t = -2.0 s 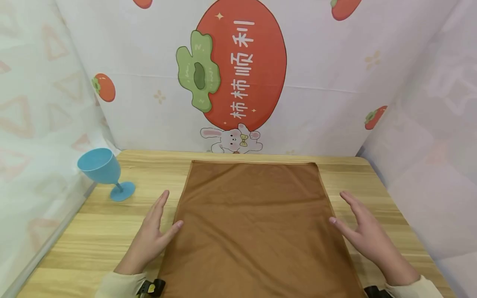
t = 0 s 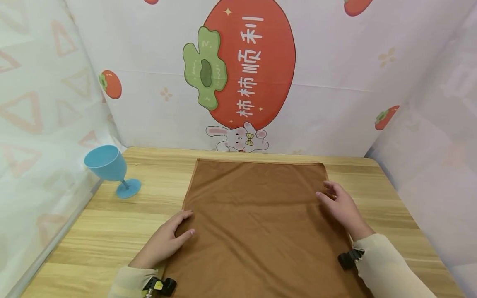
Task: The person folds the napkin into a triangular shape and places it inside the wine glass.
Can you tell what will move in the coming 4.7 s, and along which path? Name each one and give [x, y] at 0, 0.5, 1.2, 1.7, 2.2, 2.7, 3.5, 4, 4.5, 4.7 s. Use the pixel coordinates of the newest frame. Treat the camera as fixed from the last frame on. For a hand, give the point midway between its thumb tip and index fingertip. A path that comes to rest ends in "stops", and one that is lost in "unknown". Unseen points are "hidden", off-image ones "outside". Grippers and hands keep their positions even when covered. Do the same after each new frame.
right hand: [322, 188] [321, 183] [322, 180] [322, 178] [321, 176] [320, 171] [321, 174] [323, 173] [321, 170] [318, 169]

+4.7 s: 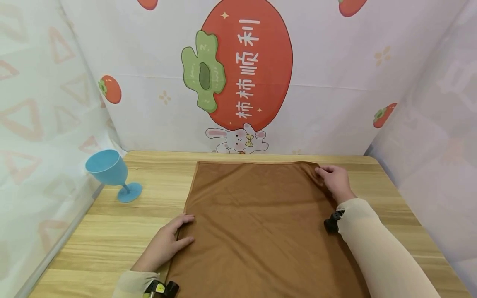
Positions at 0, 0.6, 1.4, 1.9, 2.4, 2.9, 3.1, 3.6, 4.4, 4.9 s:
brown cloth napkin: [264, 228] [262, 228] [260, 230] [258, 230] [257, 231] [254, 231] [254, 232] [251, 233] [249, 236] [247, 237]
right hand: [318, 168] [315, 171] [308, 176] [299, 180] [293, 184] [288, 189] [287, 191] [284, 194] [273, 205] [263, 213]

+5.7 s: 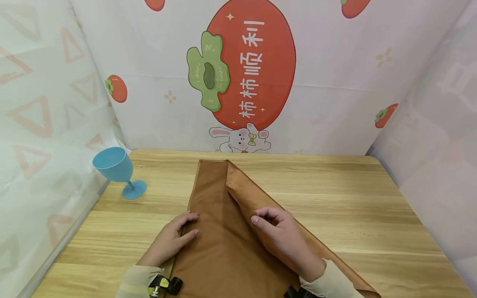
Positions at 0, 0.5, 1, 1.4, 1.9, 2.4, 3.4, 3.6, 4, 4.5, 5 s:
brown cloth napkin: [247, 236] [244, 238] [244, 238] [244, 237] [243, 237] [241, 239] [237, 242] [237, 243] [235, 244] [232, 246] [231, 248]
right hand: [252, 221] [240, 232] [230, 242] [222, 249] [213, 259] [205, 270] [196, 279] [197, 279] [192, 284] [183, 291] outside

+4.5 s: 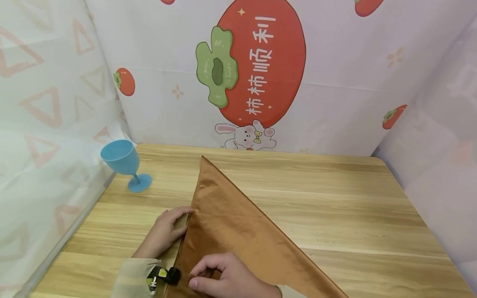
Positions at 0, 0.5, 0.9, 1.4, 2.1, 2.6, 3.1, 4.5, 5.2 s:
right hand: [190, 285] [182, 294] [181, 296] outside [187, 288] [202, 280] [207, 281] [227, 286] [242, 283]

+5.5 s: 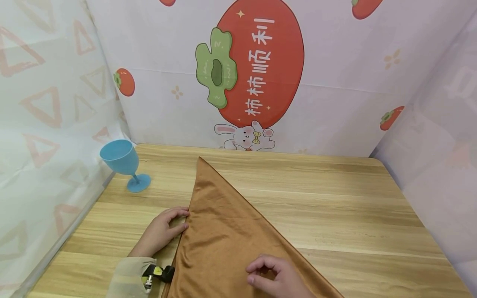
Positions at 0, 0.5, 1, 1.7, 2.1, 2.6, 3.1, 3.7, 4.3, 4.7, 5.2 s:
right hand: [248, 279] [260, 274] [272, 272] [287, 273] [295, 272] [303, 273] [313, 275] [323, 281] [325, 275] [327, 275] [329, 274]

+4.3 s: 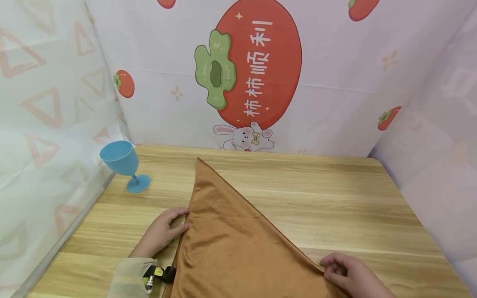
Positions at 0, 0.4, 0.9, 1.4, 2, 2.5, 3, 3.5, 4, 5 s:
brown cloth napkin: [237, 247] [237, 247] [238, 247] [248, 246] [256, 244] [263, 240] [267, 235] [268, 233] [268, 234] [265, 229]
left hand: [189, 218] [189, 222] [190, 226] [192, 228] [195, 233] [198, 236] [201, 239] [200, 228] [197, 222] [197, 217]
right hand: [324, 274] [326, 273] [328, 273] [332, 257] [334, 234] [334, 218] [334, 205] [333, 200] [336, 216] [333, 210]

